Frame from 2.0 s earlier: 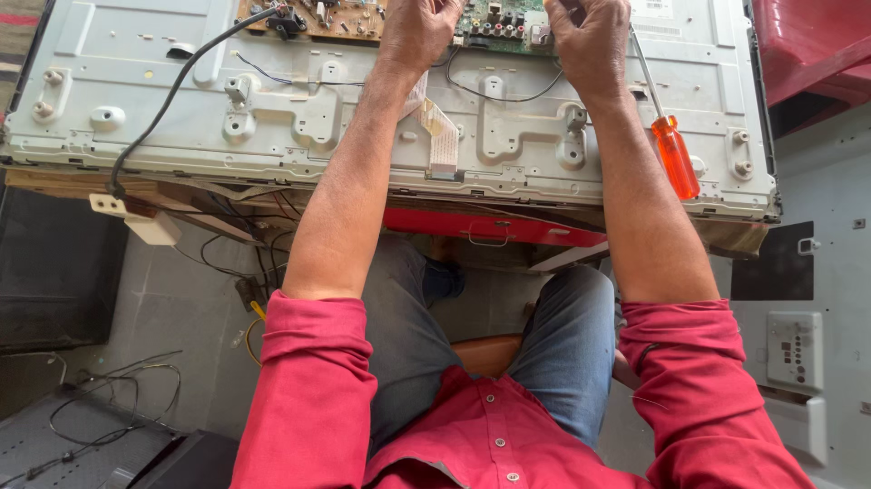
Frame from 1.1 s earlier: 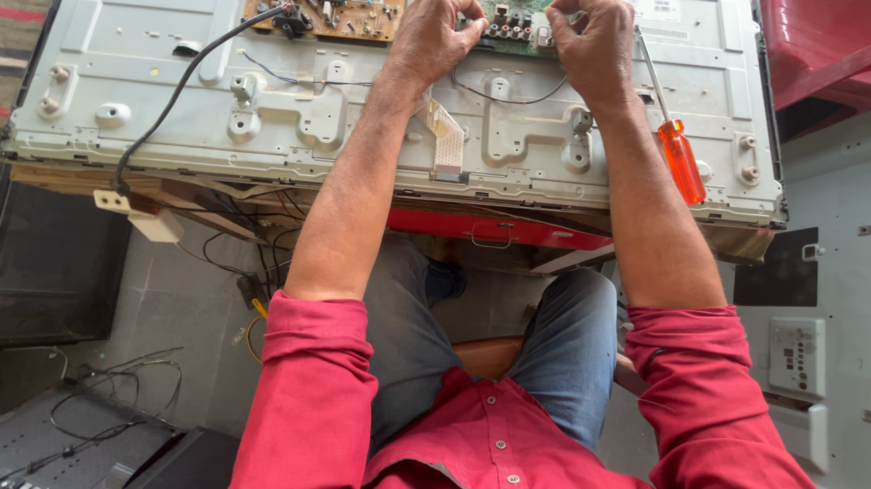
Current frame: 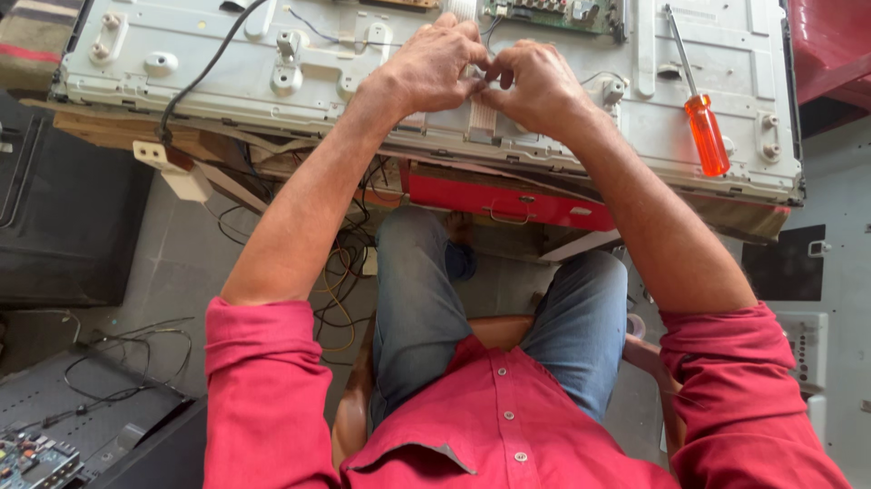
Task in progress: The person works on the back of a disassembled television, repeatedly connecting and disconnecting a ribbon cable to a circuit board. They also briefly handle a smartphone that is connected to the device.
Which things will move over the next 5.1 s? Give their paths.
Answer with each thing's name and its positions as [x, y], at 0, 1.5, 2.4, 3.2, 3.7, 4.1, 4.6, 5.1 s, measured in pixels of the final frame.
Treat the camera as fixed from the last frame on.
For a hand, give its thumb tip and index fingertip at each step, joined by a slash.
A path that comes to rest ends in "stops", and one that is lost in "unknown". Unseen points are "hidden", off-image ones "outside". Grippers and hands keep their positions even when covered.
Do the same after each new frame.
left hand: [485, 87]/[487, 74] [468, 56]/[475, 49] [473, 81]/[465, 92] [471, 87]/[467, 92] stops
right hand: [481, 96]/[497, 82] [474, 83]/[479, 81] [482, 83]/[484, 78] [484, 87]/[488, 85] [485, 88]/[490, 88] [486, 89]/[491, 87] stops

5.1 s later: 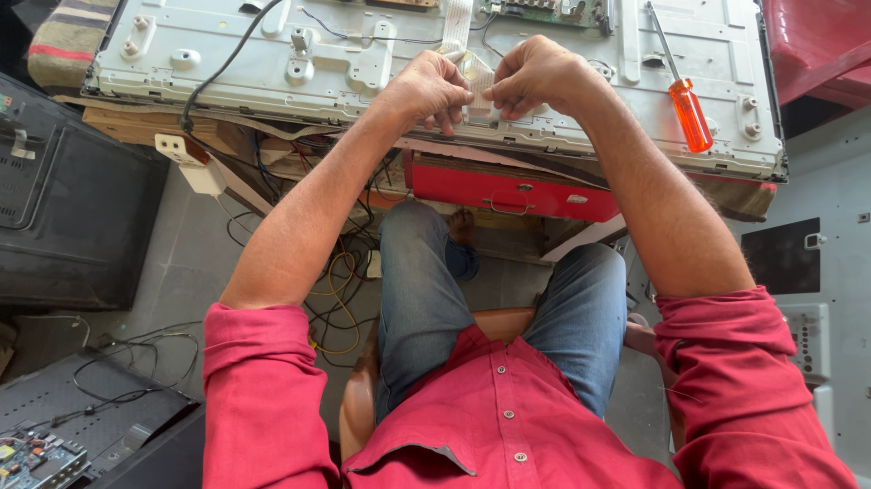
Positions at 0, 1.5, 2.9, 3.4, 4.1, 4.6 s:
left hand: [470, 93]/[466, 96] [474, 100]/[467, 103] [471, 107]/[468, 109] [473, 106]/[470, 110] [481, 107]/[474, 107] [483, 109]/[476, 111]
right hand: [484, 93]/[493, 94] [485, 101]/[496, 99] [489, 110]/[499, 110] [490, 128]/[503, 122] stops

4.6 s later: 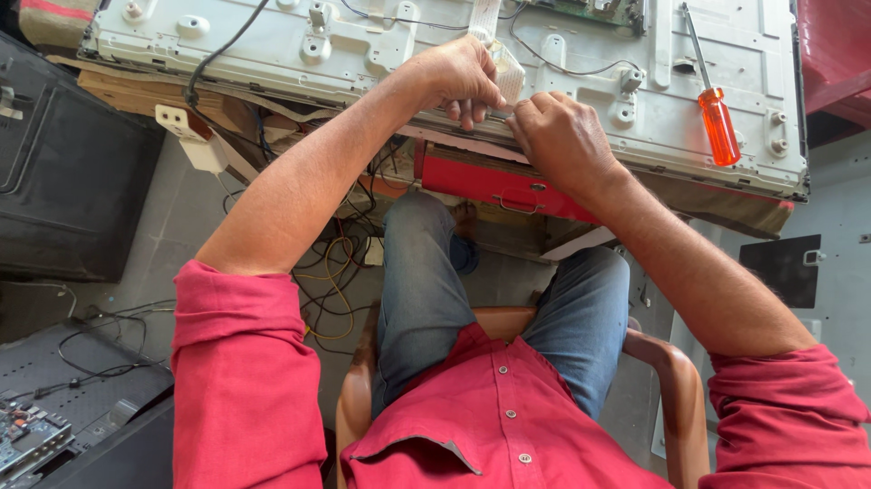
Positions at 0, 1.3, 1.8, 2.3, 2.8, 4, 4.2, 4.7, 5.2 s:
left hand: [499, 101]/[491, 103] [504, 121]/[528, 74] [508, 99]/[511, 87] [509, 85]/[511, 77] [505, 96]/[509, 85] [511, 106]/[514, 94] [511, 105]/[514, 93] stops
right hand: [510, 123]/[525, 118] [512, 130]/[528, 128] [510, 132]/[527, 130] [514, 132]/[509, 121] [515, 137]/[510, 127] [518, 139]/[533, 137] [518, 139]/[531, 137] [521, 137]/[505, 118] [517, 137]/[506, 125]

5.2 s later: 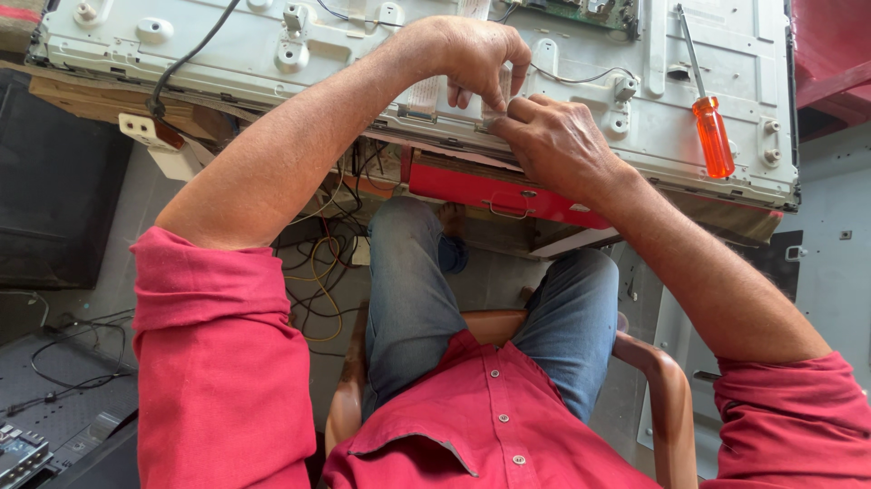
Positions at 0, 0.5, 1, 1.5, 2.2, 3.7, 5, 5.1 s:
white forked ribbon cable: [501, 75] [501, 74] [485, 63] [485, 63] [477, 72] [475, 57] [475, 52] [475, 49]
left hand: [495, 110]/[506, 87] [491, 109]/[503, 98] [474, 130]/[469, 118] [459, 141]/[473, 112] [463, 160]/[475, 129] [464, 84]/[455, 71] [466, 79]/[466, 82] [467, 79]/[467, 81]
right hand: [507, 138]/[495, 127] [509, 146]/[493, 131] [505, 141]/[490, 131] [512, 105]/[508, 97] [489, 113]/[460, 67] [482, 95]/[460, 65] [534, 43]/[533, 31] [533, 44]/[534, 33]

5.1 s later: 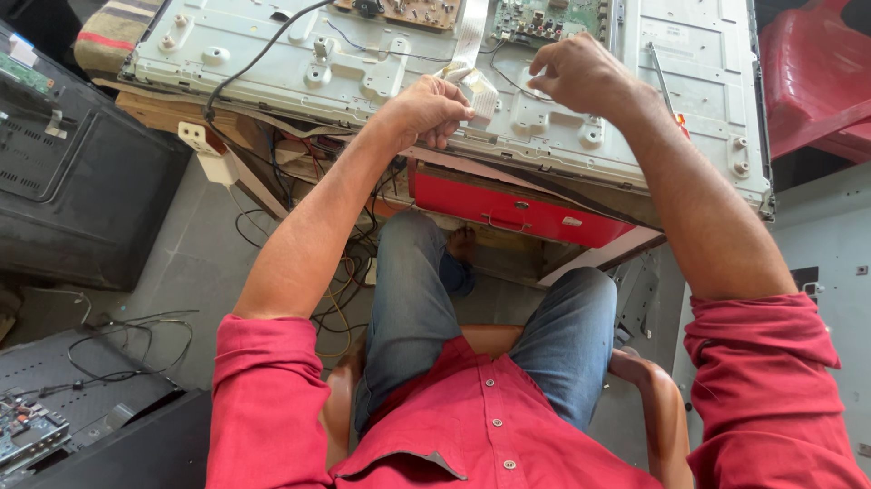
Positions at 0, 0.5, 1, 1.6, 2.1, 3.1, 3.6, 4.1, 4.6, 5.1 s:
white forked ribbon cable: [478, 86] [478, 92] [481, 91] [489, 103] stops
left hand: [472, 112]/[473, 114] [476, 119]/[473, 121] [477, 123]/[473, 128] [485, 135]/[482, 142] [487, 135]/[481, 140] [477, 124]/[475, 128] [479, 127]/[476, 129] [477, 130]/[475, 131] [477, 135]/[472, 134] [470, 138]/[471, 134]
right hand: [532, 84]/[534, 76] [477, 96]/[488, 102] [497, 72]/[505, 87] [521, 46]/[527, 56] [526, 78]/[529, 85] [494, 151]/[508, 145] [495, 151]/[512, 151] [496, 153]/[511, 152] [497, 151]/[502, 131] [497, 152]/[496, 137]

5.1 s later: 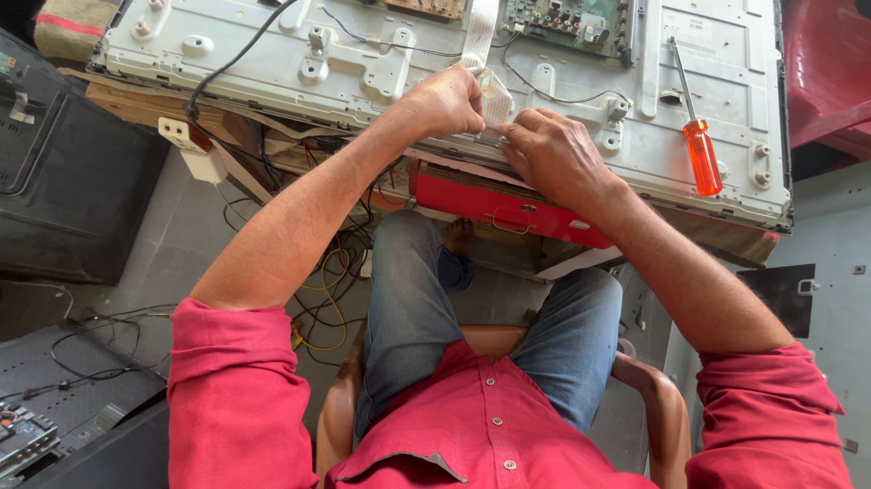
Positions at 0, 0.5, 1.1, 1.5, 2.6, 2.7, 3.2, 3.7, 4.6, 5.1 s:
left hand: [473, 130]/[474, 125] [470, 138]/[475, 119] [469, 137]/[477, 130] [487, 136]/[479, 129] [487, 138]/[474, 130] [486, 138]/[475, 128] [486, 138]/[477, 130] [487, 180]/[488, 155] [458, 149]/[458, 152] [455, 151]/[452, 153]

